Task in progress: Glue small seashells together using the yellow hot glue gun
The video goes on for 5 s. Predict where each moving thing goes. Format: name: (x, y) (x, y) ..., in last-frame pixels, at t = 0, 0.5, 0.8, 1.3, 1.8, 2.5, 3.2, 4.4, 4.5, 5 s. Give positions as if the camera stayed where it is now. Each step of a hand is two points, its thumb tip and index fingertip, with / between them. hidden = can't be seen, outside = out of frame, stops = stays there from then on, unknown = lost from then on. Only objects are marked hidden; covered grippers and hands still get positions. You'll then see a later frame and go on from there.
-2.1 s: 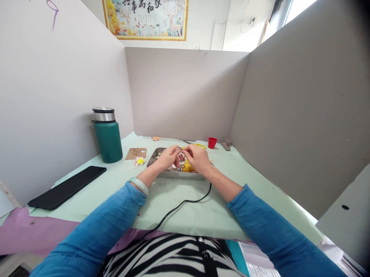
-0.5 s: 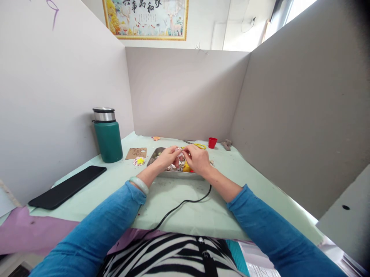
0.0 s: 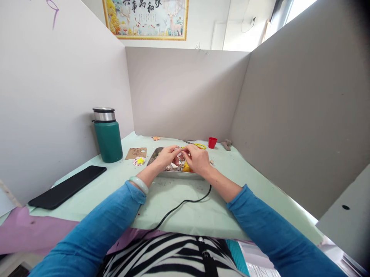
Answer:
yellow hot glue gun: (187, 166) (187, 166) (187, 166) (187, 166) (187, 166) (187, 166) (187, 166) (194, 144) (204, 137) (201, 144)
small white seashell cluster: (180, 149) (180, 149) (180, 149) (180, 149) (180, 149) (180, 149) (180, 150) (172, 146) (173, 146) (175, 147)
left hand: (183, 149)/(181, 155) (183, 150)/(181, 155) (184, 150)/(182, 155) (185, 150)/(182, 155) (183, 151)/(181, 156) (183, 152)/(182, 158) (182, 152)/(181, 158) (175, 146)/(175, 148) (175, 146)/(175, 149) (180, 151)/(177, 153)
right hand: (184, 153)/(184, 153) (184, 153)/(184, 153) (184, 153)/(183, 153) (184, 153)/(184, 154) (183, 154)/(183, 155) (185, 152)/(184, 152) (185, 152)/(184, 153) (196, 148)/(199, 151) (199, 144)/(200, 147) (202, 148)/(196, 155)

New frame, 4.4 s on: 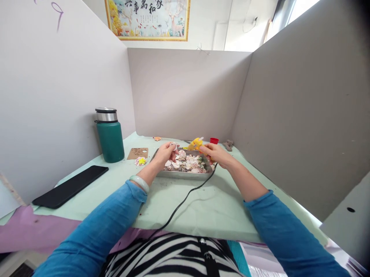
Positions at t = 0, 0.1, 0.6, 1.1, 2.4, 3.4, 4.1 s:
yellow hot glue gun: (197, 145) (207, 138) (204, 145) stops
left hand: (178, 146)/(178, 148) (178, 147)/(177, 149) (182, 151)/(180, 153) (183, 151)/(180, 154) (184, 150)/(180, 153) (182, 149)/(180, 152) (182, 148)/(180, 151)

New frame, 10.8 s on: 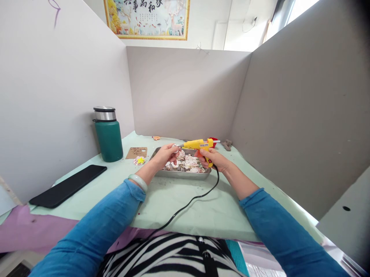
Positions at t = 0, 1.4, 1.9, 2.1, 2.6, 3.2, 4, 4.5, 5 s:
yellow hot glue gun: (201, 145) (200, 145) (202, 144) (202, 145) (200, 145) (192, 160) (190, 165) stops
small white seashell cluster: (176, 146) (176, 147) (176, 146) (176, 146) (177, 147) (175, 145) (182, 148) stops
right hand: (200, 151)/(196, 156) (199, 151)/(195, 157) (201, 150)/(196, 156) (200, 150)/(196, 156) (199, 151)/(195, 156) (191, 167)/(192, 159) (190, 150)/(189, 151) stops

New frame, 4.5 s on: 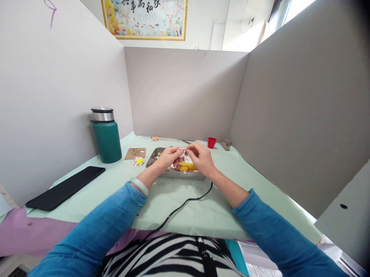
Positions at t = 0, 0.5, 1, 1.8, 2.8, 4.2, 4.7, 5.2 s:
left hand: (185, 151)/(182, 156) (186, 151)/(182, 157) (187, 152)/(183, 158) (185, 150)/(188, 150) (184, 149)/(183, 156) (186, 152)/(183, 158) (186, 152)/(183, 158) (184, 150)/(182, 154)

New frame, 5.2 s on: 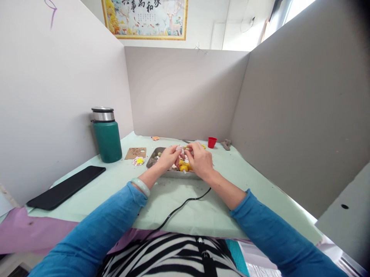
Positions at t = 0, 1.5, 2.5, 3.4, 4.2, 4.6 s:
right hand: (187, 151)/(188, 150) (186, 155)/(189, 160) (189, 154)/(191, 158) (187, 154)/(187, 157) (189, 149)/(189, 152) (190, 151)/(190, 154)

